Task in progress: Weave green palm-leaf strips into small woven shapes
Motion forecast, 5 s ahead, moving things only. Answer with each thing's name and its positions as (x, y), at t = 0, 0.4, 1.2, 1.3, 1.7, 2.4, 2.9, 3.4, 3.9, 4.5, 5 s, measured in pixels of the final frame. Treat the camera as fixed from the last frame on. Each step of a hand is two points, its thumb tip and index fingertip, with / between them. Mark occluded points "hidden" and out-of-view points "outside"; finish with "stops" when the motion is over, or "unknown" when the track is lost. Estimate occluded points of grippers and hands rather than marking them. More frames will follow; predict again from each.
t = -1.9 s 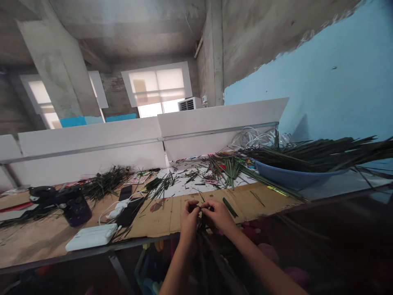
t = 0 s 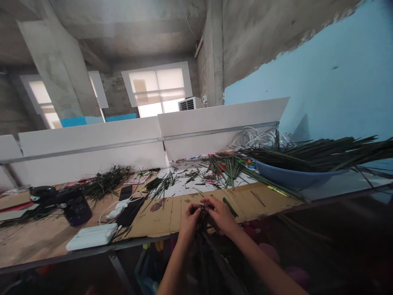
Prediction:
woven green palm-leaf figure: (203, 215) (203, 215) (202, 216) (202, 216) (204, 213) (205, 213) (204, 214) (206, 215) (205, 213) (209, 219) (216, 221)
left hand: (204, 208)/(202, 208) (204, 208)/(201, 208) (204, 210)/(203, 209) (203, 208)/(203, 208) (205, 211)/(208, 207) (204, 208)/(204, 209) (202, 207)/(203, 209) (208, 210)/(209, 206) (204, 220)/(208, 214) (205, 231)/(202, 225) (202, 230)/(203, 228)
right hand: (208, 209)/(201, 203) (208, 209)/(199, 203) (205, 209)/(202, 211) (206, 208)/(203, 211) (208, 204)/(207, 207) (211, 203)/(210, 205) (216, 201)/(216, 204) (214, 206)/(215, 207) (213, 208)/(214, 209) (211, 209)/(208, 216) (214, 207)/(215, 209)

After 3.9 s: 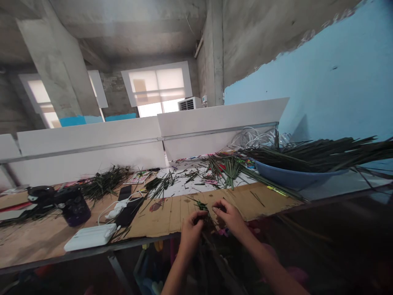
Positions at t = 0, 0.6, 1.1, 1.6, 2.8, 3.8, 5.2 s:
woven green palm-leaf figure: (204, 213) (209, 219) (215, 222) (217, 219) (214, 223) (209, 226) (209, 226)
left hand: (203, 220)/(208, 214) (204, 231)/(202, 226) (201, 230)/(203, 228) (204, 225)/(209, 226) (207, 227)/(211, 227) (212, 225)/(214, 226) (208, 224)/(213, 226)
right hand: (212, 208)/(214, 209) (210, 209)/(208, 216) (213, 207)/(214, 209) (220, 209)/(214, 208) (218, 223)/(220, 227) (217, 233)/(218, 230) (221, 234)/(219, 236)

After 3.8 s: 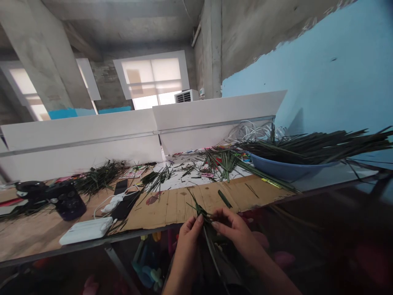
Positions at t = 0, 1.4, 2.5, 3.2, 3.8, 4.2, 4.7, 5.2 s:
left hand: (206, 216)/(208, 217) (203, 216)/(208, 217) (205, 219)/(209, 218) (209, 221)/(211, 218) (204, 217)/(205, 215) (204, 217)/(201, 214) (205, 217)/(205, 215) (207, 222)/(205, 216)
right hand: (211, 223)/(213, 221) (215, 224)/(213, 227) (218, 236)/(215, 239) (217, 228)/(217, 229) (220, 220)/(217, 215) (213, 232)/(212, 233) (209, 228)/(210, 237) (212, 227)/(211, 231)

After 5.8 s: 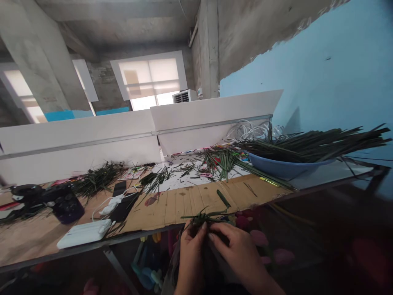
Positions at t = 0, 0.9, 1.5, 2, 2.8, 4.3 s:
left hand: (207, 222)/(205, 218) (211, 228)/(206, 218) (209, 224)/(207, 216) (211, 228)/(209, 219) (209, 227)/(209, 219) (208, 227)/(207, 228)
right hand: (212, 234)/(208, 236) (211, 220)/(210, 221) (213, 217)/(215, 224) unknown

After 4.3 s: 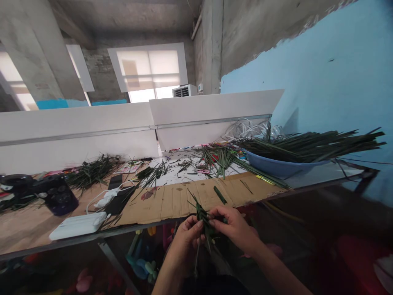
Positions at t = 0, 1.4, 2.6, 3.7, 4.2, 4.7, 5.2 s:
woven green palm-leaf figure: (203, 218) (199, 216) (193, 218) (193, 218) (194, 218) (193, 218) (191, 219)
left hand: (204, 222)/(203, 223) (204, 220)/(208, 216) (201, 217)/(198, 212) (201, 217)/(202, 212) (201, 219)/(201, 212) (201, 218)/(203, 213) (201, 220)/(197, 210)

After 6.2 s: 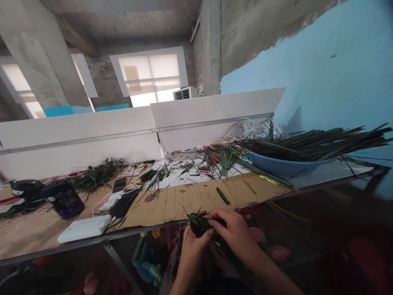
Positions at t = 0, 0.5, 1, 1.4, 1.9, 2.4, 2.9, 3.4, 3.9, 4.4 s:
woven green palm-leaf figure: (198, 221) (202, 218) (202, 215) (201, 217) (202, 215) stops
left hand: (212, 228)/(207, 214) (212, 226)/(209, 218) (210, 224)/(209, 230) (211, 225)/(211, 221) (211, 223)/(211, 216) (209, 223)/(211, 218) (213, 226)/(212, 217) (211, 226)/(212, 219) (209, 224)/(211, 220) (205, 224)/(207, 227)

